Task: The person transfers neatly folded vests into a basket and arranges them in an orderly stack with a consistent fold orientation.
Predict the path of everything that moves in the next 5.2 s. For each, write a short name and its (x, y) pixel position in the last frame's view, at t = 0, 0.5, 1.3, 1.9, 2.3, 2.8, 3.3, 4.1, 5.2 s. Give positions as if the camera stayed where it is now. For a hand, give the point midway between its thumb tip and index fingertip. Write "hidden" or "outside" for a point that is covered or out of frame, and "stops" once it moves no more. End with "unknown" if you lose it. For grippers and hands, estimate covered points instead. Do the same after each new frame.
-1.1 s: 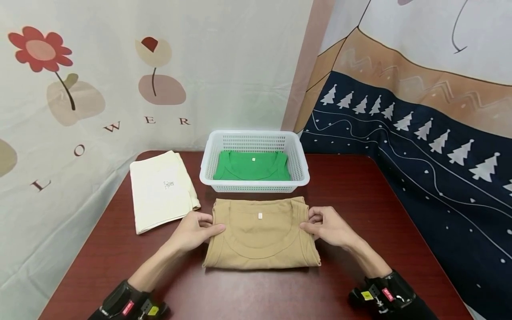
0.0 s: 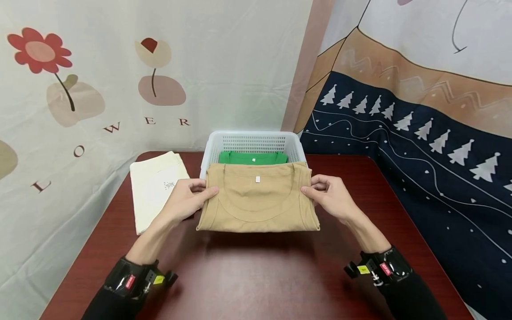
folded tan vest: (258, 198) (257, 178) (253, 158) (252, 152) (252, 153) (251, 158) (252, 163) stops
left hand: (217, 192) (216, 171) (216, 147) (219, 142) (218, 146) (216, 148) (218, 150) (222, 154) (224, 162)
right hand: (306, 190) (304, 170) (295, 149) (289, 142) (287, 144) (285, 148) (286, 151) (285, 157) (280, 159)

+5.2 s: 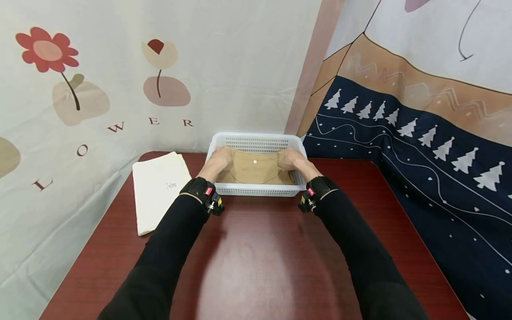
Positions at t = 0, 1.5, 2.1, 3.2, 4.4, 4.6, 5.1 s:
left hand: (227, 164) (240, 154) (231, 156) (198, 169) (159, 168) (157, 166) (147, 164)
right hand: (283, 162) (272, 150) (267, 159) (245, 188) (207, 215) (203, 215) (194, 210)

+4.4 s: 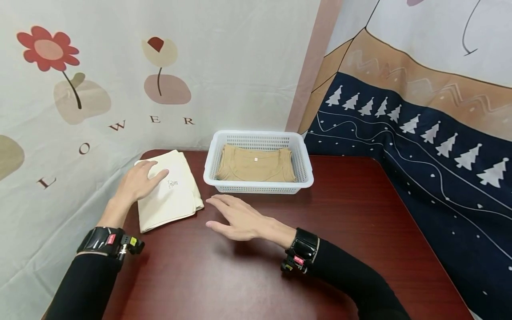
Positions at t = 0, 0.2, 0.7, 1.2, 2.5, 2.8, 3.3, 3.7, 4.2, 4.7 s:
folded cream vest: (168, 189) (168, 189) (168, 189) (168, 189) (171, 193) (174, 195) (178, 199) (179, 206) (187, 218) (206, 227)
left hand: (160, 166) (159, 164) (149, 162) (141, 164) (139, 173) (142, 176) (143, 174) (140, 185) (142, 206) (154, 227)
right hand: (208, 213) (204, 212) (195, 208) (194, 204) (198, 211) (202, 213) (207, 215) (213, 219) (227, 223) (248, 224)

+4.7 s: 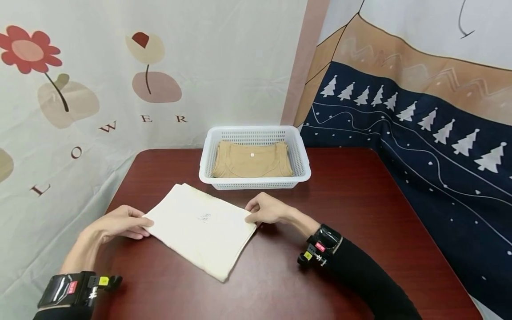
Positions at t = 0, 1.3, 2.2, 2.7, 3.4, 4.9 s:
folded cream vest: (202, 228) (248, 229) (247, 228) (247, 229) (244, 230) (248, 220)
left hand: (151, 229) (199, 245) (214, 204) (216, 208) (214, 210) (207, 207)
right hand: (246, 222) (291, 205) (290, 204) (289, 214) (286, 230) (293, 210)

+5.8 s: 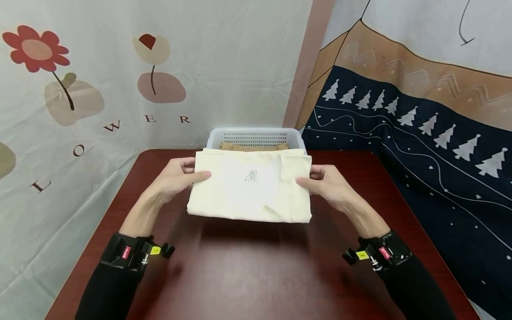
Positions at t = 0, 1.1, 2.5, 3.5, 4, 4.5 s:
folded cream vest: (250, 186) (256, 152) (255, 155) (253, 161) stops
left hand: (210, 171) (217, 139) (216, 147) (220, 148) (223, 144) (225, 156)
right hand: (298, 177) (299, 142) (296, 147) (291, 150) (289, 145) (286, 158)

